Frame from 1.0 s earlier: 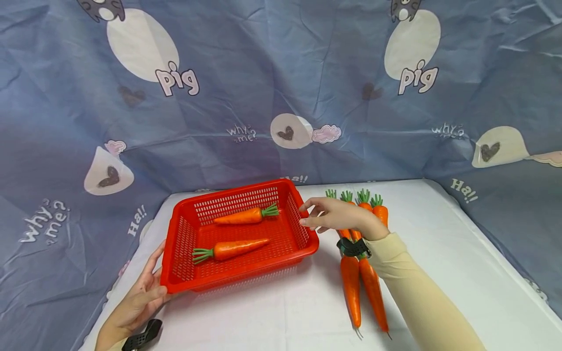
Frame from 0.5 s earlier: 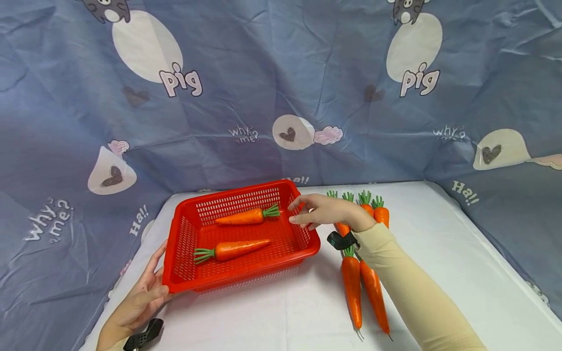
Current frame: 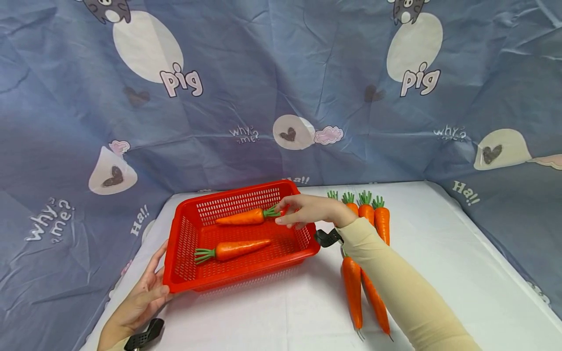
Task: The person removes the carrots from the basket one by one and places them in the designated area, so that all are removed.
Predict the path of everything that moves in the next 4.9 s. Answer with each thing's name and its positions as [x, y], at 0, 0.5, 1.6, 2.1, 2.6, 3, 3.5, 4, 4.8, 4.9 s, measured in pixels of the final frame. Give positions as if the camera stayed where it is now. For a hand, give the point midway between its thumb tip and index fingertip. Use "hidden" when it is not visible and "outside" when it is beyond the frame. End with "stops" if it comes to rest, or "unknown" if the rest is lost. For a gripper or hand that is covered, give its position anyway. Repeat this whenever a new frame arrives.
orange carrot with green top: [234, 250] [234, 250] [234, 250] [234, 250] [237, 253] [238, 253] [237, 250] [238, 244] [247, 230] [249, 230]
right hand: [271, 219] [255, 224] [237, 247] [239, 249] [240, 252] [241, 253] [241, 251] [243, 247] [251, 236] [253, 235]

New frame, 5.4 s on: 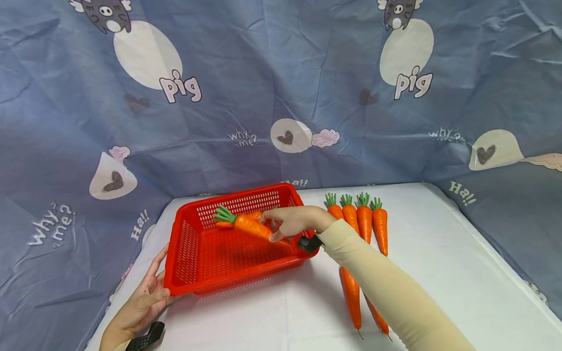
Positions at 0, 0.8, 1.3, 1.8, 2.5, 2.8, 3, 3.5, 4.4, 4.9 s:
orange carrot with green top: [255, 228] [271, 225] [283, 224] [301, 225] [338, 226] [352, 234] [362, 238] [383, 256] [398, 292] [394, 294]
right hand: [259, 235] [275, 235] [287, 235] [304, 236] [339, 239] [353, 246] [362, 251] [381, 266] [395, 302] [393, 302]

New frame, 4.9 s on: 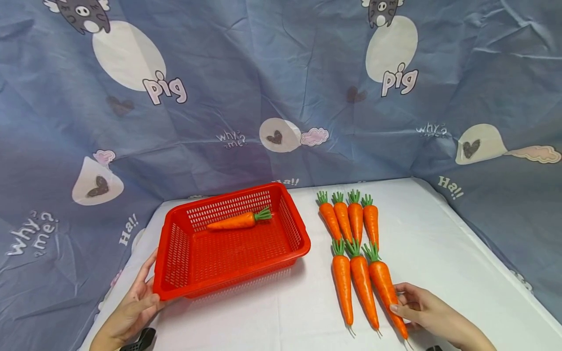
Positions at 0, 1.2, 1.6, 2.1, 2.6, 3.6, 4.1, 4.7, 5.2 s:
orange carrot with green top: [385, 290] [379, 289] [377, 287] [374, 283] stops
right hand: [384, 298] [378, 291] [378, 288] [381, 284] [362, 260] [260, 214] [241, 217] [234, 222] [234, 222]

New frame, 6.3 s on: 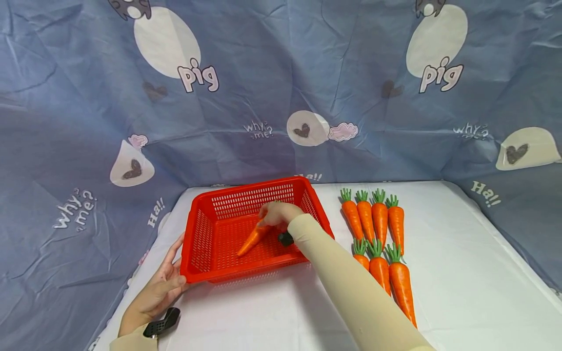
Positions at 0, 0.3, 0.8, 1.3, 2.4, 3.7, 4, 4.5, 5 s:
orange carrot with green top: [258, 231] [263, 234] [265, 233] [264, 233] [266, 230] [269, 219] [270, 217] [273, 214] [278, 211]
right hand: [253, 224] [252, 229] [261, 226] [259, 230] [259, 224] [263, 214] [263, 212] [264, 207] [270, 204]

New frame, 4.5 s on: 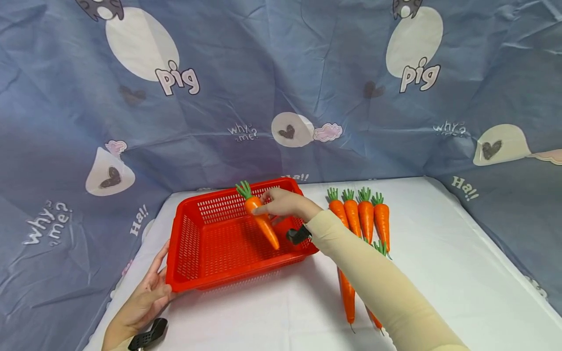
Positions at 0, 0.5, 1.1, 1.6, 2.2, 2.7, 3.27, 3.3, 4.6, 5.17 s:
orange carrot with green top: [260, 216] [265, 214] [274, 213] [283, 213] [299, 214] [319, 219] [343, 227] [344, 227] [386, 256] [397, 265]
right hand: [251, 210] [256, 207] [264, 206] [274, 205] [291, 206] [311, 210] [336, 217] [338, 217] [380, 242] [392, 251]

